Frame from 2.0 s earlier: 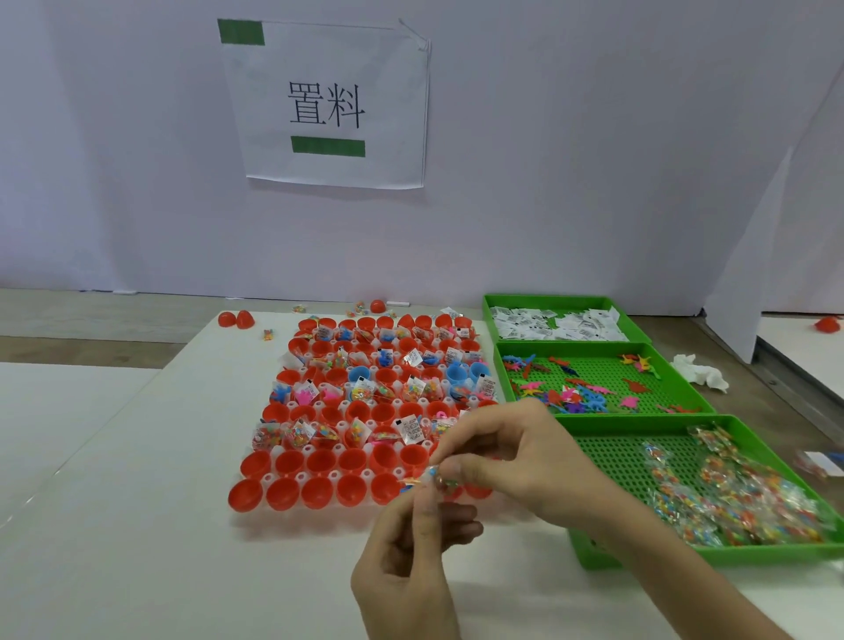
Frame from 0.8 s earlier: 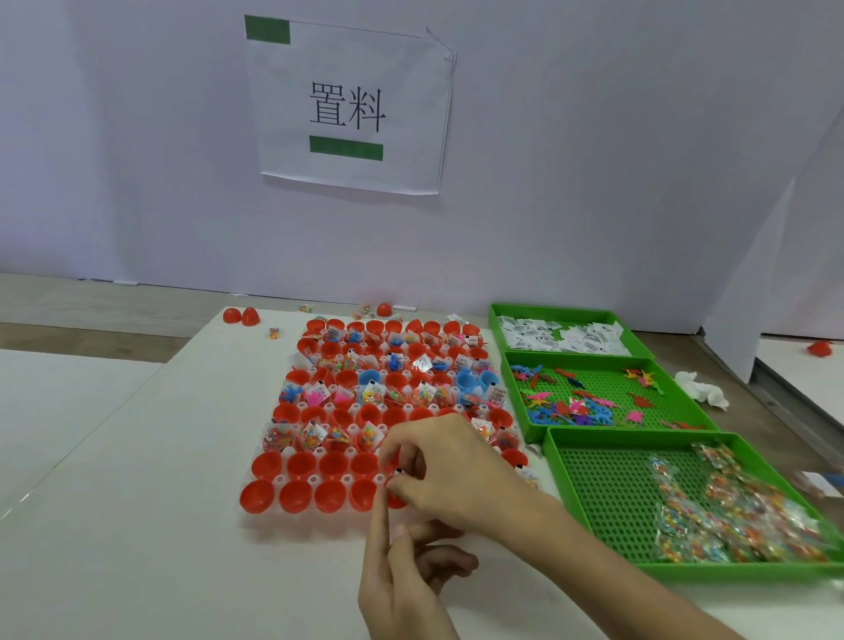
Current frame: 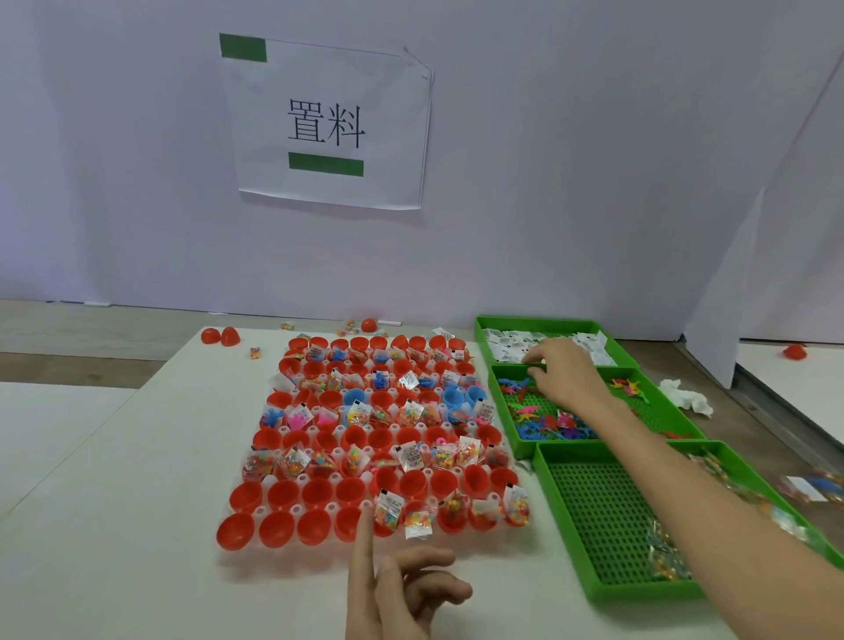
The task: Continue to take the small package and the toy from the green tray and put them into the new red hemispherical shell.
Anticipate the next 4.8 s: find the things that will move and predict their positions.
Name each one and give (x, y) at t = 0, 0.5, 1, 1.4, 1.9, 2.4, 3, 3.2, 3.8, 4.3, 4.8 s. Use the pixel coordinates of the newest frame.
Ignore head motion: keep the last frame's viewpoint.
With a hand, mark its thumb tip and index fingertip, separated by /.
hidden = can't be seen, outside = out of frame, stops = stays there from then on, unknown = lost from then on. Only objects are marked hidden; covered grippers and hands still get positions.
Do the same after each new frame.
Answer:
white paper slip: hidden (546, 371) (637, 447) (642, 483) (521, 560) (530, 559) (518, 556) (516, 556) (512, 555) (502, 551) (478, 539)
small blue plastic toy: hidden hidden hidden hidden hidden hidden hidden hidden hidden (554, 454) (495, 547)
left hand: (388, 549)/(375, 495) (395, 553)/(387, 494) (391, 552)/(395, 502) (397, 551)/(411, 515) (540, 577)/(538, 568) (531, 571)/(536, 592) (516, 563)/(526, 576) (515, 563)/(526, 574) (511, 560)/(522, 573) (500, 555)/(511, 578) (486, 548)/(491, 544)
right hand: (531, 367)/(523, 361) (547, 365)/(544, 355) (628, 448)/(636, 443) (641, 491)/(647, 480) (517, 556)/(508, 526) (577, 413)/(566, 412) (605, 414)/(591, 412) (608, 416)/(595, 407) (604, 408)/(596, 428) (548, 460)/(544, 424) (493, 538)/(485, 507)

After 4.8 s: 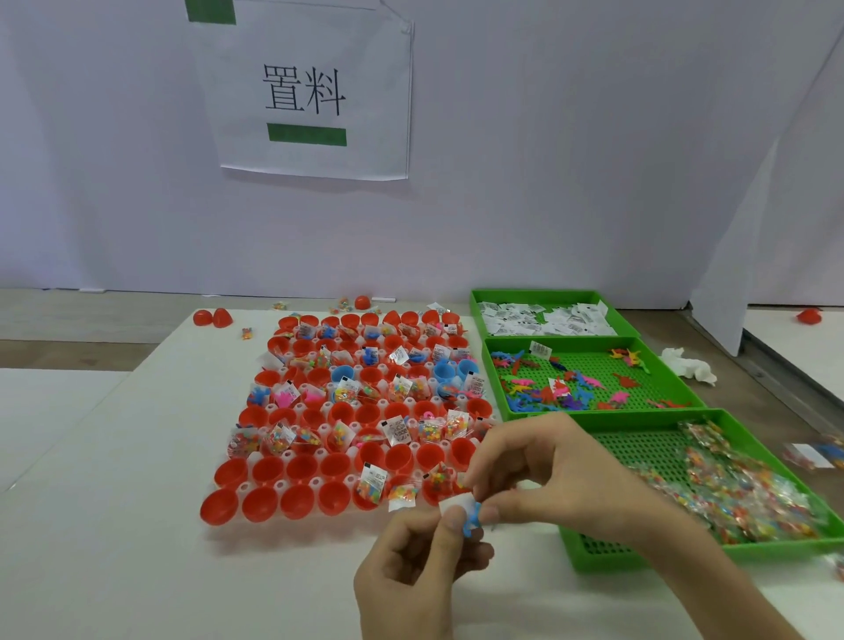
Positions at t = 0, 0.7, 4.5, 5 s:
white paper slip: (456, 509) (454, 515) (331, 489) (331, 489)
small blue plastic toy: (472, 517) (468, 522) (329, 495) (329, 495)
left hand: (464, 518)/(470, 515) (441, 514)/(456, 524) unknown
right hand: (470, 508)/(463, 478) (466, 503)/(465, 484) (480, 329)/(466, 310) (537, 344)/(538, 345)

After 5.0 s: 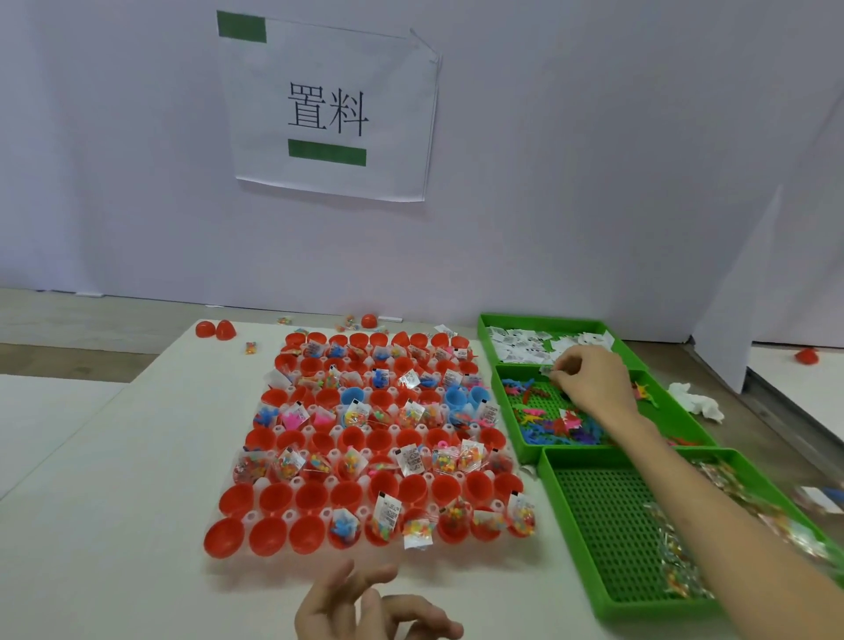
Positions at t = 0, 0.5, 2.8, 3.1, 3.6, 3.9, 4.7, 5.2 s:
white paper slip: (549, 369) (547, 442) hidden hidden (507, 554) (510, 556) (490, 561) (487, 565)
small red plastic toy: hidden hidden hidden hidden (503, 564) (505, 562) (490, 570) (504, 587)
clear packet of colorful candy: hidden hidden hidden hidden hidden hidden (502, 585) (518, 593)
right hand: (548, 373)/(549, 375) (538, 436)/(548, 454) unknown

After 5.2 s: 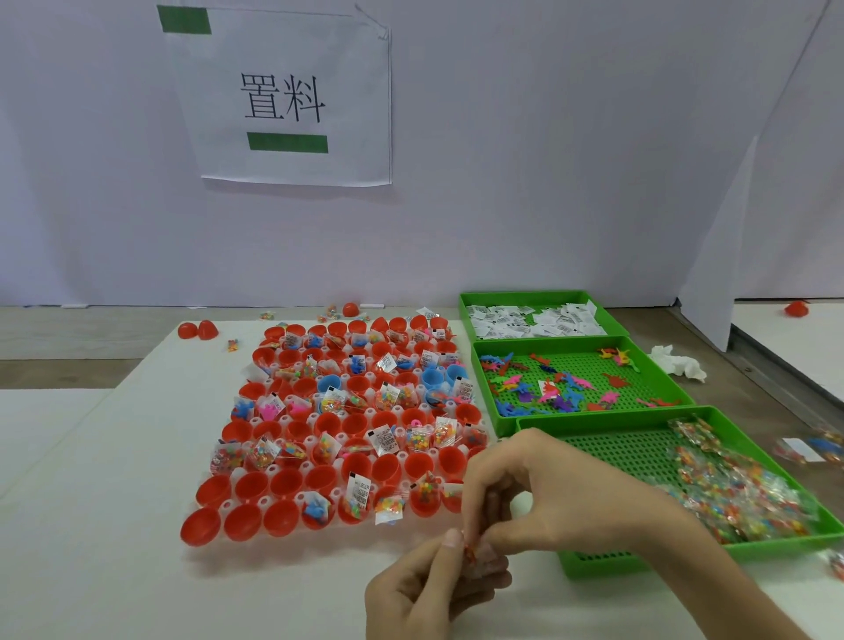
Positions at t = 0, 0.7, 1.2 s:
white paper slip: (451, 533) (447, 538) (442, 513)
small red plastic toy: (470, 553) (453, 546) (450, 521)
clear packet of colorful candy: (480, 557) (460, 542) (456, 513)
left hand: (461, 529)/(501, 548) (478, 559)/(492, 538) (468, 541)/(467, 507)
right hand: (477, 539)/(465, 534) (459, 540)/(468, 528) (454, 511)/(459, 501)

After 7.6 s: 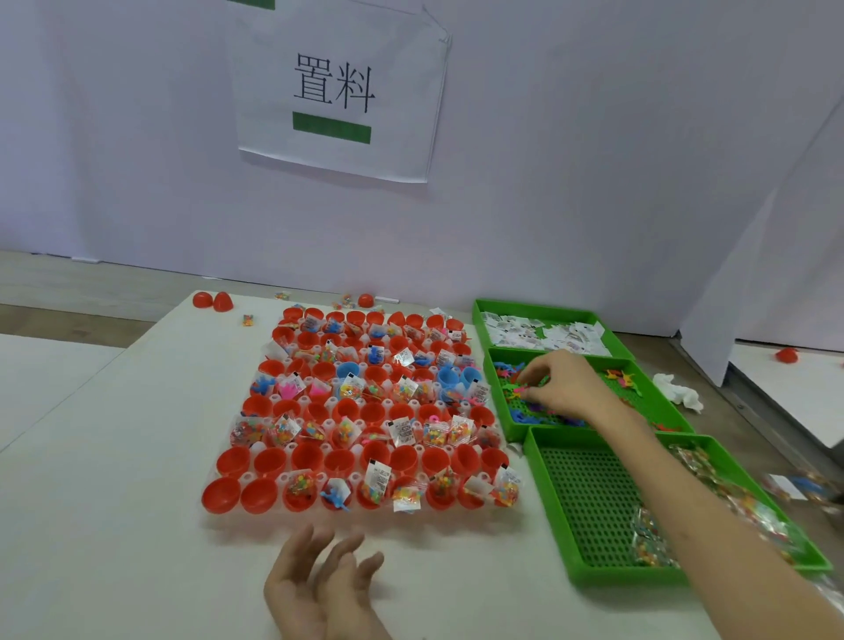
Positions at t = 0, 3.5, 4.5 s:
white paper slip: hidden (483, 504) (469, 515)
small pink plastic toy: hidden (492, 509) (470, 507)

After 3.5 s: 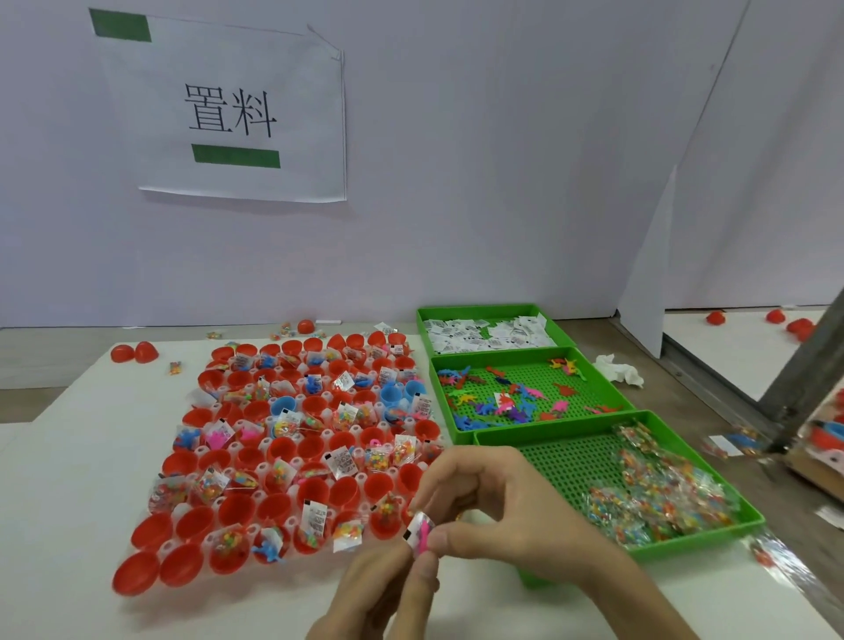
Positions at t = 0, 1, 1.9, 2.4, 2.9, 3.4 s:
white paper slip: (415, 530) (406, 544) (403, 543) (413, 559) (409, 543) (429, 542)
small pink plastic toy: (425, 534) (406, 536) (406, 535) (410, 534) (416, 533) (437, 533)
clear packet of colorful candy: hidden (593, 506) (444, 525) (416, 555) (414, 550) (438, 550)
left hand: (450, 580)/(474, 565) (407, 546)/(411, 541) (411, 553)/(413, 539) (412, 557)/(427, 548) (438, 570)/(426, 546) (450, 590)/(443, 554)
right hand: (418, 527)/(412, 497) (571, 489)/(577, 488) (448, 531)/(458, 505) (412, 548)/(411, 537) (416, 547)/(407, 515) (441, 536)/(412, 512)

